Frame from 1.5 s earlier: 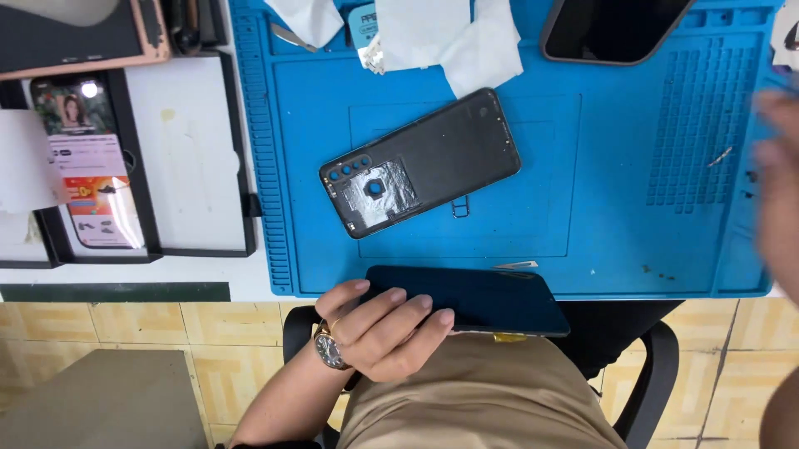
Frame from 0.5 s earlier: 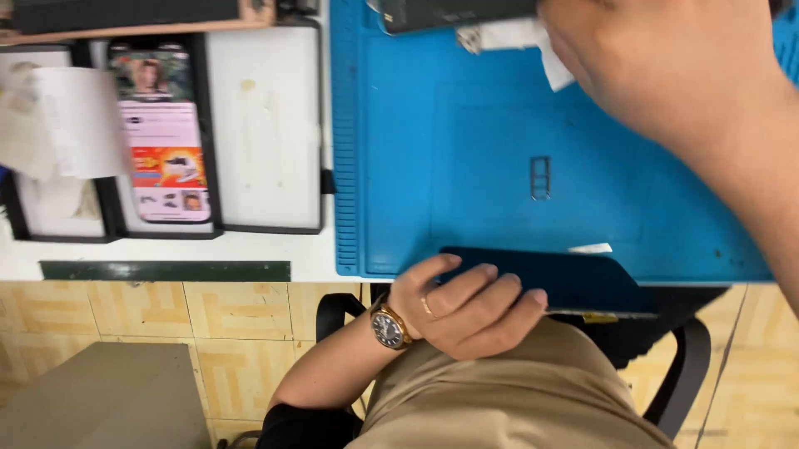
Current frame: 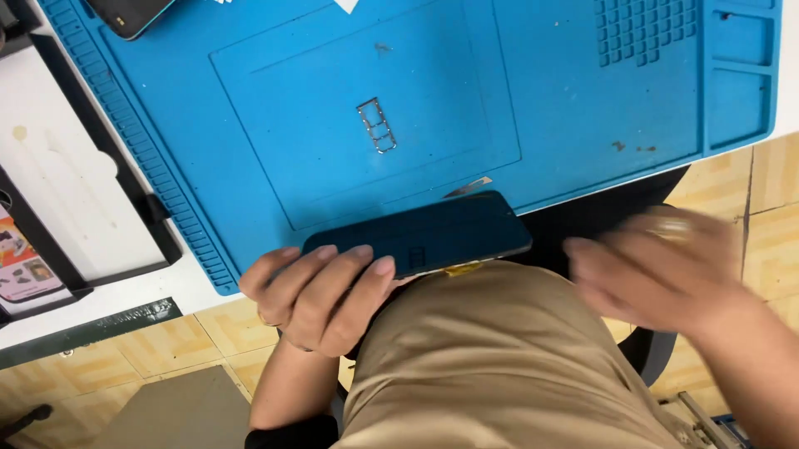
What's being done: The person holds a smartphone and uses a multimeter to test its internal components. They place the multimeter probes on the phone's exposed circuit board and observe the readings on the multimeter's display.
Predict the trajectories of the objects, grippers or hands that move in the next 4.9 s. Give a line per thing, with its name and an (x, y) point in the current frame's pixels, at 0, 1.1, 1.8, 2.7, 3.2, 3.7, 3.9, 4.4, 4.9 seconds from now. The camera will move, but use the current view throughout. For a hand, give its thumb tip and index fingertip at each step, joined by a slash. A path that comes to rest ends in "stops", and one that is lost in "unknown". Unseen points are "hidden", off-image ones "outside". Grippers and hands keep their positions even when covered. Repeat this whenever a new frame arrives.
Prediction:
black smartphone with its back removed: (418, 241) (305, 255) (302, 272) (302, 224) (306, 221) (302, 224) (304, 225) (314, 222) (319, 217)
small metal scalpel blade: (469, 187) (469, 187) (469, 187) (461, 201) (472, 208) (682, 5) outside outside hidden
left hand: (386, 276)/(387, 264) (267, 318)/(239, 297) (280, 302)/(286, 296) (271, 255)/(235, 237) (272, 252)/(243, 237) (268, 257)/(244, 241) (269, 257)/(241, 242) (278, 257)/(241, 239) (290, 247)/(246, 234)
right hand: (557, 196)/(551, 187) (489, 226)/(469, 205) (368, 26)/(383, 1) (493, 174)/(503, 192) (519, 176)/(528, 200) (690, 18)/outside (597, 51)/(586, 18) (581, 24)/(587, 41) outside/(634, 25)

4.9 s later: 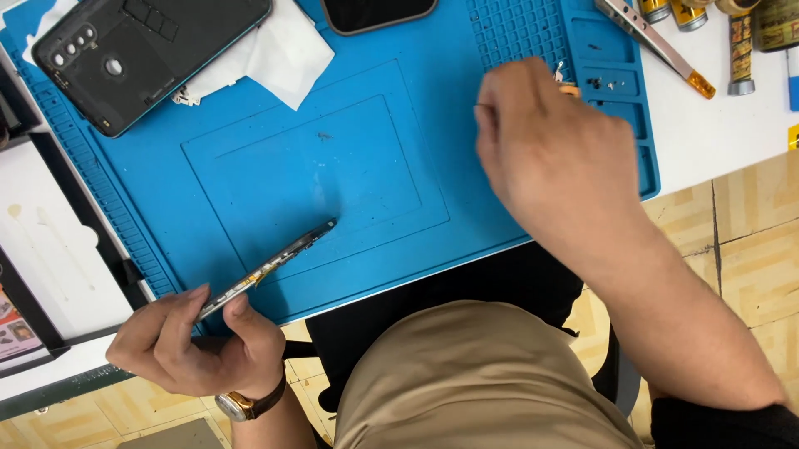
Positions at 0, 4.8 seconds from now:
black smartphone with its back removed: (262, 272) (266, 295)
left hand: (233, 299)/(198, 289) (235, 333)/(206, 319)

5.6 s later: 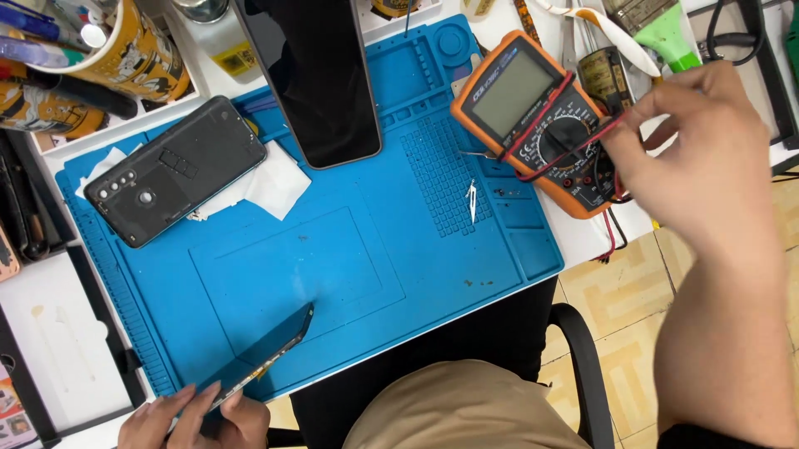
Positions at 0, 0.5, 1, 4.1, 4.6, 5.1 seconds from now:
black smartphone with its back removed: (253, 362) (256, 355) (253, 361) (236, 406) (252, 376) (250, 378)
orange multimeter with wrapped probe leads: (544, 125) (511, 168) stops
left hand: (237, 397)/(200, 390) (235, 387)/(204, 371) (236, 398)/(201, 386) (233, 425)/(215, 420) (243, 404)/(220, 401) (242, 407)/(221, 400)

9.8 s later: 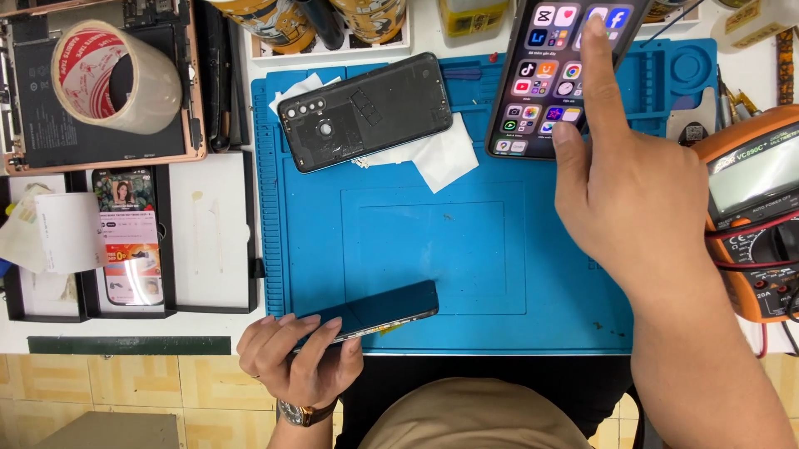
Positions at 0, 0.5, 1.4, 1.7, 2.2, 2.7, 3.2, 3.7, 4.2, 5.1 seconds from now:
right hand: (558, 134)/(605, 42) (556, 152)/(569, 84) (521, 187)/(515, 121) (518, 194)/(517, 114) (544, 123)/(608, 29) (517, 183)/(486, 146) (515, 188)/(493, 136) (525, 191)/(504, 149) (526, 189)/(509, 139) (557, 169)/(554, 125)

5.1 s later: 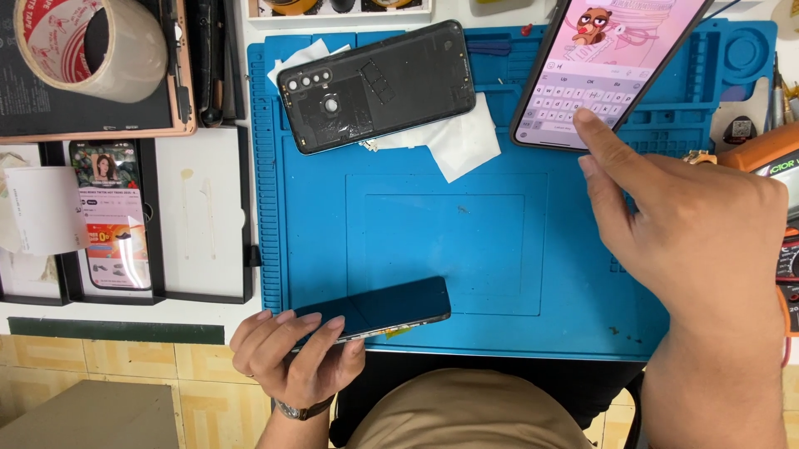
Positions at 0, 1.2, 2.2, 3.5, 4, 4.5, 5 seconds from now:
left hand: (357, 340)/(338, 322) (357, 344)/(336, 324) (359, 355)/(332, 332) stops
right hand: (590, 163)/(591, 113) (579, 211)/(615, 112) (555, 215)/(586, 116) (559, 210)/(614, 108) (565, 201)/(638, 97) (564, 188)/(657, 84) (570, 188)/(654, 87)

